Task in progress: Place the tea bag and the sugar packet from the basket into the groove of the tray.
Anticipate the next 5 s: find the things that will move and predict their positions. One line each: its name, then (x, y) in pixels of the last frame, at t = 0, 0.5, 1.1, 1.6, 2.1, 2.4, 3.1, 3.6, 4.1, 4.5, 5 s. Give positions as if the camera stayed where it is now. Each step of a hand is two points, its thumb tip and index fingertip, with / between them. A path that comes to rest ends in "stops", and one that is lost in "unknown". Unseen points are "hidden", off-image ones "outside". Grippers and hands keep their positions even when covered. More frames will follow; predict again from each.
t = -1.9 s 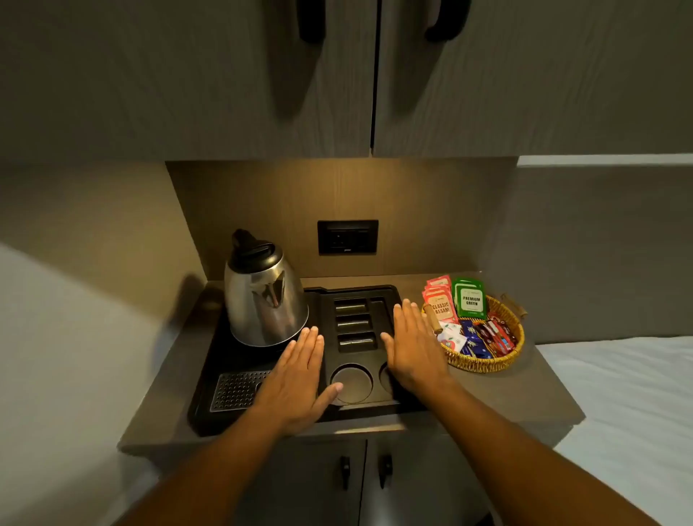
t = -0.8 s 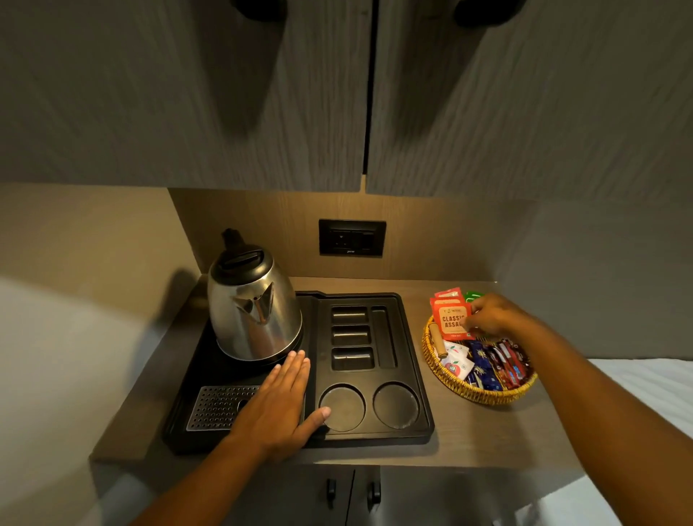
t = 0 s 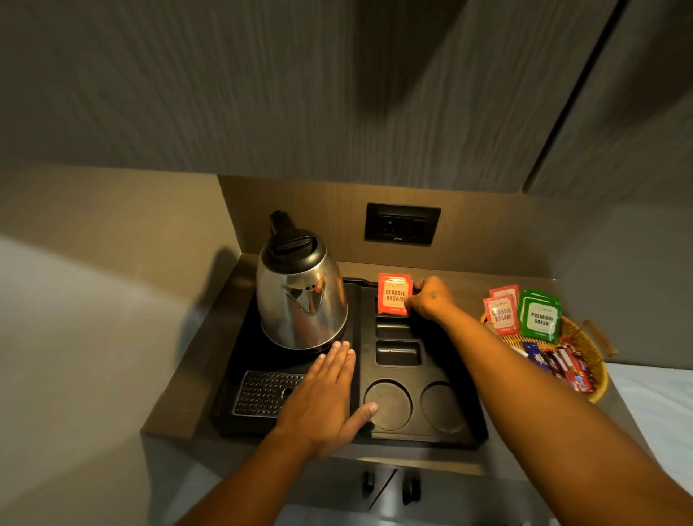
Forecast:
green Premium Green tea bags: (540, 320) (536, 315) (491, 291) (396, 316) stops
white sugar packets: (511, 368) (511, 368) (511, 368) (512, 365) (513, 362) (530, 358) (396, 349) stops
blue sachet: (536, 357) (536, 357) (536, 357) (536, 357) (536, 357) (536, 357) (534, 360) (533, 363) (445, 301) (426, 302) (426, 302)
red coffee sachet: (563, 368) (563, 368) (563, 368) (563, 368) (563, 368) (563, 368) (563, 368) (563, 368) (563, 368) (561, 360) (558, 350)
right hand: (409, 297)/(415, 292) (530, 335)/(535, 299) (506, 285)/(500, 278) (406, 309)/(402, 297) (507, 376)/(508, 357) (530, 353)/(536, 353) (458, 329)/(463, 321) (528, 388)/(543, 374) (437, 308)/(450, 313) (510, 315)/(517, 325) (539, 371)/(561, 368)

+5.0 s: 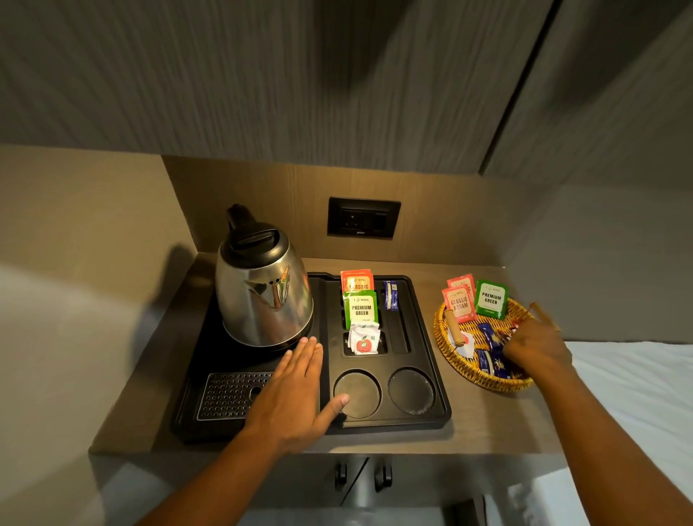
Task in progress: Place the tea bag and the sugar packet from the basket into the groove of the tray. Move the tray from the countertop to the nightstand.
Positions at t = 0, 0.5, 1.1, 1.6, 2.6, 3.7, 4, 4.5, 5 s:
red Classic Assam tea bags: (357, 282) (357, 282) (357, 282) (356, 283) (622, 343) hidden hidden hidden outside
green Premium Green tea bags: (362, 309) (362, 309) (362, 309) (360, 308) (610, 375) hidden hidden hidden outside
white sugar packets: (364, 339) (364, 339) (364, 339) (363, 339) (606, 425) hidden hidden hidden outside
blue sachet: (391, 296) (391, 296) (391, 296) (389, 294) (660, 368) hidden hidden hidden outside
red coffee sachet: (512, 332) (454, 329) (394, 326) (394, 325) (645, 411) hidden hidden hidden outside
black tray: (319, 352) (319, 352) (319, 355) (318, 350) (511, 414) hidden hidden hidden outside
steel electric kettle: (263, 286) (263, 286) (263, 286) (263, 284) (471, 281) hidden hidden hidden outside
left hand: (348, 391)/(321, 336) (349, 393)/(322, 338) (264, 366)/(260, 359) (204, 327)/(197, 348) (375, 326)/(359, 344) unknown
right hand: (496, 353)/(515, 348) (389, 309)/(401, 310) (420, 344)/(421, 343) (413, 337)/(417, 340) outside unknown

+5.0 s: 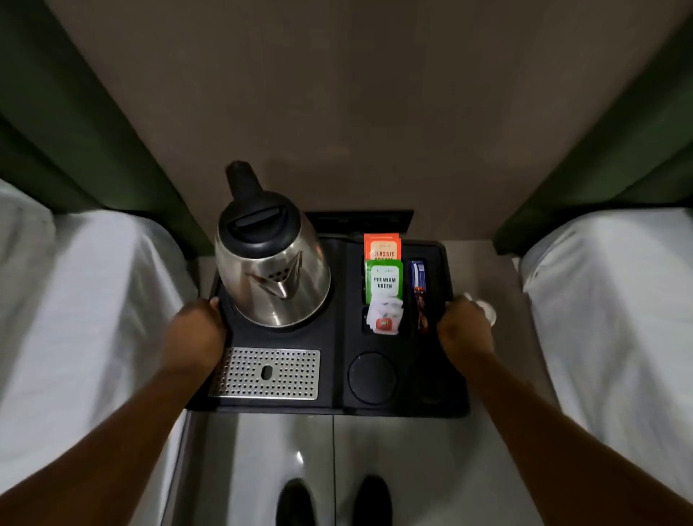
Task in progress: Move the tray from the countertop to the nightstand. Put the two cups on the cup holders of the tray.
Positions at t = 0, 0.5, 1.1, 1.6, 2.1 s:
red Classic Assam tea bags: (382, 248) (356, 262) stops
green Premium Green tea bags: (384, 280) (360, 286) stops
white sugar packets: (384, 317) (363, 315) stops
blue sachet: (418, 275) (388, 279) stops
red coffee sachet: (421, 310) (393, 309) stops
black tray: (332, 323) (325, 320) (325, 323) (316, 325) (316, 325)
steel electric kettle: (271, 258) (264, 280) (269, 279) (261, 284) (261, 284)
white cup: (485, 313) (485, 313) (485, 313) (451, 316) (358, 368)
white cup: hidden (472, 312) (472, 312) (477, 312) (412, 347)
left hand: (213, 300)/(209, 322) (232, 317)/(231, 335) (235, 317)/(229, 331) (460, 336)/(440, 300) (386, 367)/(362, 330)
right hand: (450, 316)/(447, 319) (415, 312)/(414, 311) (414, 311)/(415, 313) (466, 328)/(483, 295) (395, 361)/(420, 332)

